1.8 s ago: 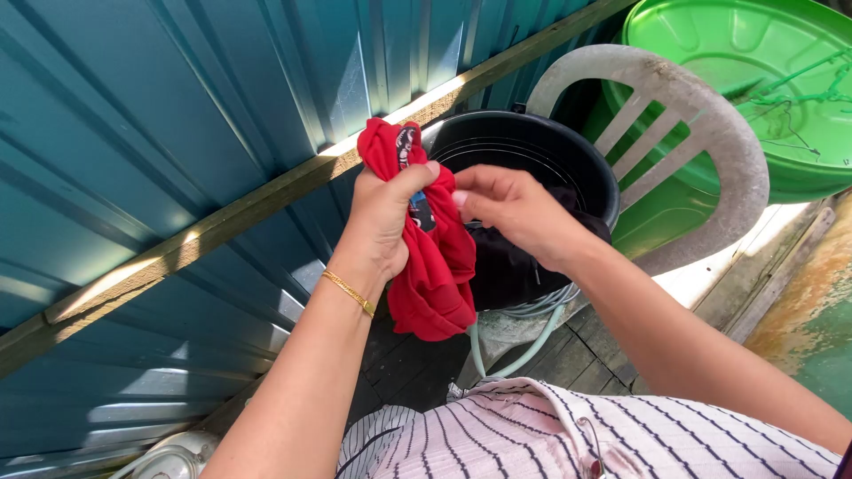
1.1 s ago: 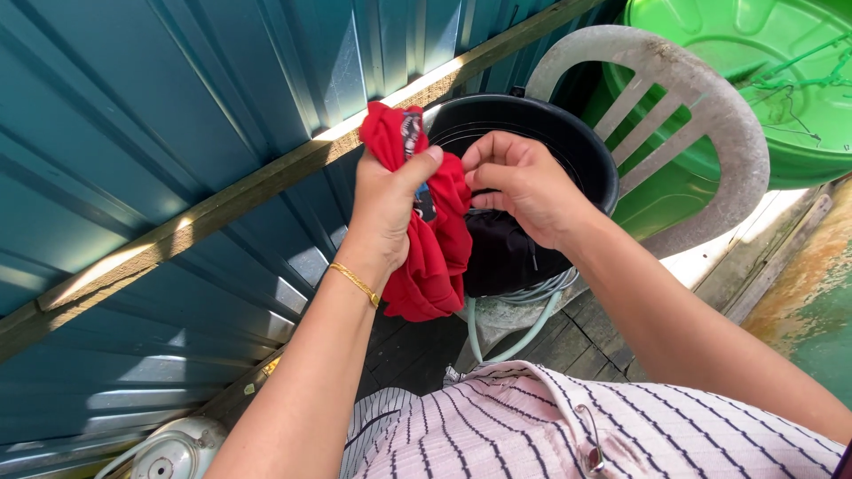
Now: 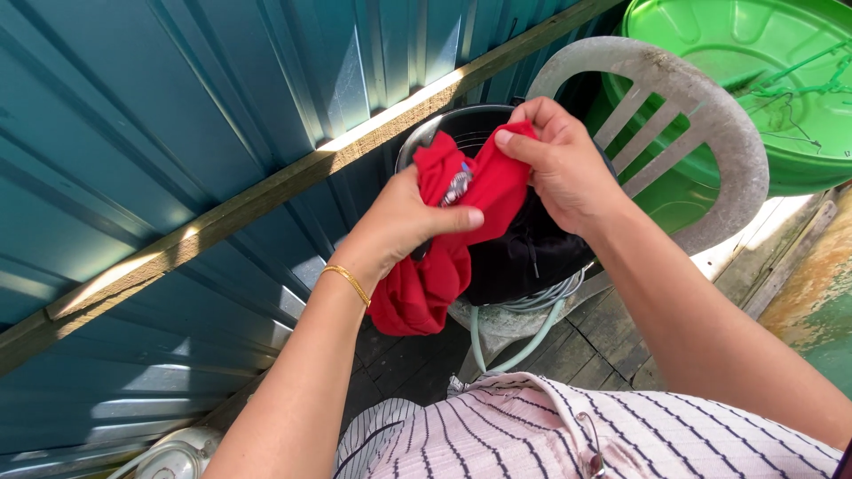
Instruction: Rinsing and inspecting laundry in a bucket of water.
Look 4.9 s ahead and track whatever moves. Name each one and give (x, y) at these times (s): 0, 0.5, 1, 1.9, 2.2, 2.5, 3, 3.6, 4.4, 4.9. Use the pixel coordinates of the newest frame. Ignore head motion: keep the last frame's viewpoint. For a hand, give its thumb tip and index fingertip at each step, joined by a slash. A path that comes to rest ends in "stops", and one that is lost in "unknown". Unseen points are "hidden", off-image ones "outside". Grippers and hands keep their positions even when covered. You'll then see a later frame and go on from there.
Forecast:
red printed shirt: (439, 239) (444, 222) (451, 212) (426, 229) (455, 234) (443, 217) (467, 223) (442, 225) (429, 230) (438, 220)
left hand: (479, 218)/(461, 173) (444, 163)/(444, 140) (445, 184)/(443, 163) (385, 116)/(413, 128) (450, 216)/(436, 194) (412, 179)/(422, 182) (461, 235)/(442, 211) (447, 212)/(452, 179) (426, 178)/(433, 164) (436, 187)/(436, 164)
right hand: (500, 135)/(514, 124) (492, 155)/(486, 162) (520, 100)/(497, 101) (461, 170)/(440, 162) (470, 151)/(446, 145) (477, 170)/(461, 150) (488, 143)/(470, 142) (499, 170)/(477, 167) (494, 154)/(495, 152) (491, 162)/(480, 161)

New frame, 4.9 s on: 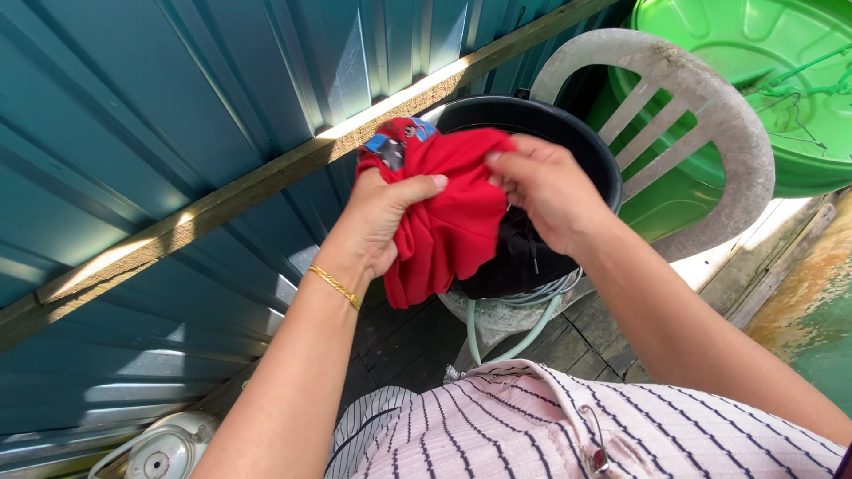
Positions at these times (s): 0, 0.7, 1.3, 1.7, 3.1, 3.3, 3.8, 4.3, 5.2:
red printed shirt: (442, 213) (417, 154) (389, 236) (406, 228) (433, 233) (407, 206) (412, 213) stops
black shorts: (519, 255) (519, 255) (519, 251) (517, 235) (648, 172) (596, 202) (504, 265) (555, 177) (503, 262)
white plastic hanger: hidden hidden hidden hidden (551, 119) (519, 151) (508, 133) (498, 116) (548, 148)
left hand: (440, 180)/(440, 157) (204, 82)/(197, 82) (344, 228)/(329, 232) (358, 234)/(334, 243) (427, 186)/(406, 179) (448, 205)/(419, 195) (508, 195)/(517, 204) (515, 201)/(541, 170) (494, 234)/(495, 196)
right hand: (496, 157)/(484, 155) (689, 35)/(694, 6) (505, 238)/(513, 243) (563, 159)/(561, 163) outside/(817, 27) (710, 49)/(692, 80) (517, 177)/(510, 201) (664, 109)/(610, 136) (543, 194)/(552, 188)

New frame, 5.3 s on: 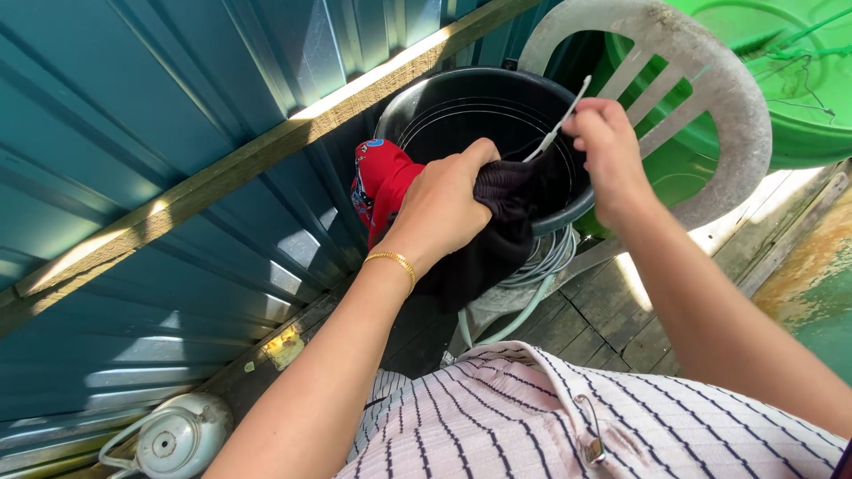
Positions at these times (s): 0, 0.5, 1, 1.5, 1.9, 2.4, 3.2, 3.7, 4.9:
black shorts: (490, 233) (449, 226) (426, 240) (440, 240) (417, 245) (417, 212) (481, 147) (450, 161) (497, 139)
white plastic hanger: (559, 125) (613, 106) (543, 151) hidden hidden hidden hidden hidden hidden
red plastic hanger: hidden (594, 77) (508, 145) (489, 150) (460, 159) hidden hidden hidden hidden
left hand: (483, 201)/(492, 168) (413, 231)/(410, 202) (383, 235)/(374, 208) (425, 224)/(426, 190) (400, 187)/(390, 229) (395, 152)/(402, 102) (471, 168)/(389, 111) (435, 108)/(448, 91) (508, 79)/(515, 110)
right hand: (569, 124)/(573, 108) (627, 93)/(593, 128) (567, 146)/(561, 157) (459, 193)/(433, 181) (427, 227)/(439, 219) (446, 176)/(444, 187) (522, 25)/(485, 31) (473, 153)/(461, 147) (471, 169)/(466, 169)

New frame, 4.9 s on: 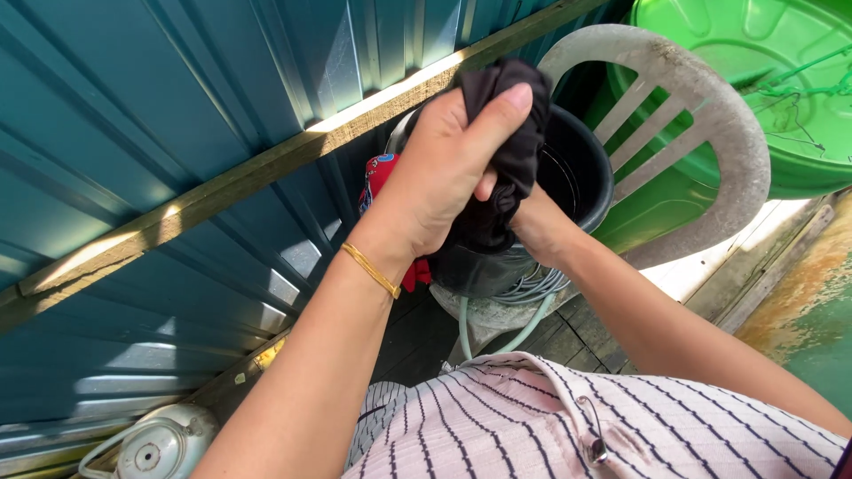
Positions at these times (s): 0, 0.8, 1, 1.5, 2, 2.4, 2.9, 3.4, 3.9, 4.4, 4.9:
black shorts: (506, 153) (508, 151) (479, 181) (470, 183) (468, 156) (449, 215) (482, 164) (478, 142) (485, 154) (501, 168) (482, 170)
left hand: (521, 97)/(526, 126) (414, 137)/(396, 158) (520, 216)/(496, 181) (436, 155)/(460, 153) (403, 127)/(419, 113) (467, 141)/(471, 158) (453, 185)/(431, 216) (456, 169)/(436, 169) (437, 72)/(455, 12) (474, 132)/(393, 125) (468, 212)/(436, 199)
right hand: (479, 181)/(473, 181) (604, 45)/outside (498, 119)/(469, 88) (493, 138)/(478, 134) (608, 35)/(608, 44) (474, 254)/(464, 220) (550, 90)/(543, 97) (578, 18)/(574, 30) (528, 119)/(532, 93) (558, 89)/(517, 96) (539, 105)/(502, 109)

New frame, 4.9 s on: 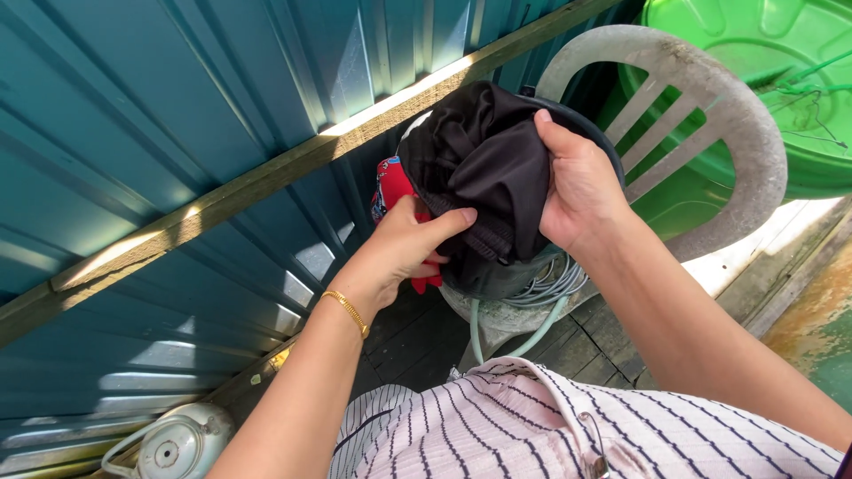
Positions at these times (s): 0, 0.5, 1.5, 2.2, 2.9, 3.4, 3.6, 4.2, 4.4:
black shorts: (486, 173) (476, 177) (440, 170) (467, 174) (461, 199) (445, 174) (473, 201) (454, 172) (462, 179)
left hand: (471, 215)/(441, 201) (403, 182)/(422, 173) (395, 172)/(409, 134) (410, 185)/(435, 141) (462, 184)/(473, 175) (384, 145)/(405, 137) (416, 121)/(475, 143) (446, 168)/(466, 148) (454, 183)/(470, 167)
right hand: (542, 108)/(506, 113) (558, 122)/(532, 129) (513, 203)/(512, 215) (585, 107)/(569, 106) (510, 171)/(505, 149) (539, 157)/(541, 151) (519, 159)/(512, 149) (518, 145)/(493, 181) (512, 144)/(470, 148)

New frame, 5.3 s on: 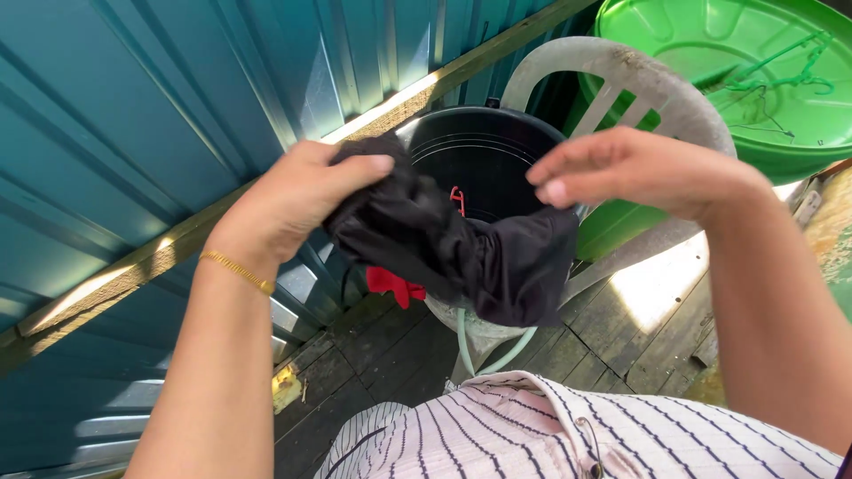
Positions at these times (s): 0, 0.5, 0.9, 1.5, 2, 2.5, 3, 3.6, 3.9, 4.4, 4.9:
red printed shirt: (395, 283) (395, 283) (395, 283) (395, 283) (395, 283) (395, 283) (395, 283) (400, 243) (406, 241) (412, 228) (402, 231)
black shorts: (453, 239) (433, 288) (394, 269) (407, 260) (361, 245) (383, 233) (292, 242) (320, 327) (336, 330) (370, 323) (377, 329)
red plastic hanger: (458, 201) (458, 201) (458, 201) (458, 201) (458, 201) (458, 201) (458, 201) (458, 201) (458, 201) (424, 175) (388, 149)
left hand: (370, 152)/(380, 152) (429, 261)/(390, 272) (313, 251)/(310, 235) (278, 239)/(285, 234) (225, 203)/(227, 153) (358, 190)/(364, 181) (174, 152)/(199, 139) (309, 207)/(306, 188) (326, 201)/(321, 187) (360, 215)/(359, 204) (359, 194)/(395, 220)
right hand: (555, 193)/(533, 181) (491, 296)/(461, 236) (496, 228)/(498, 196) (487, 201)/(487, 152) (451, 254)/(441, 242) (423, 226)/(404, 173) (402, 274)/(389, 258) (426, 235)/(421, 199) (416, 223)/(424, 196) (444, 170)/(439, 163) (429, 192)/(427, 194)

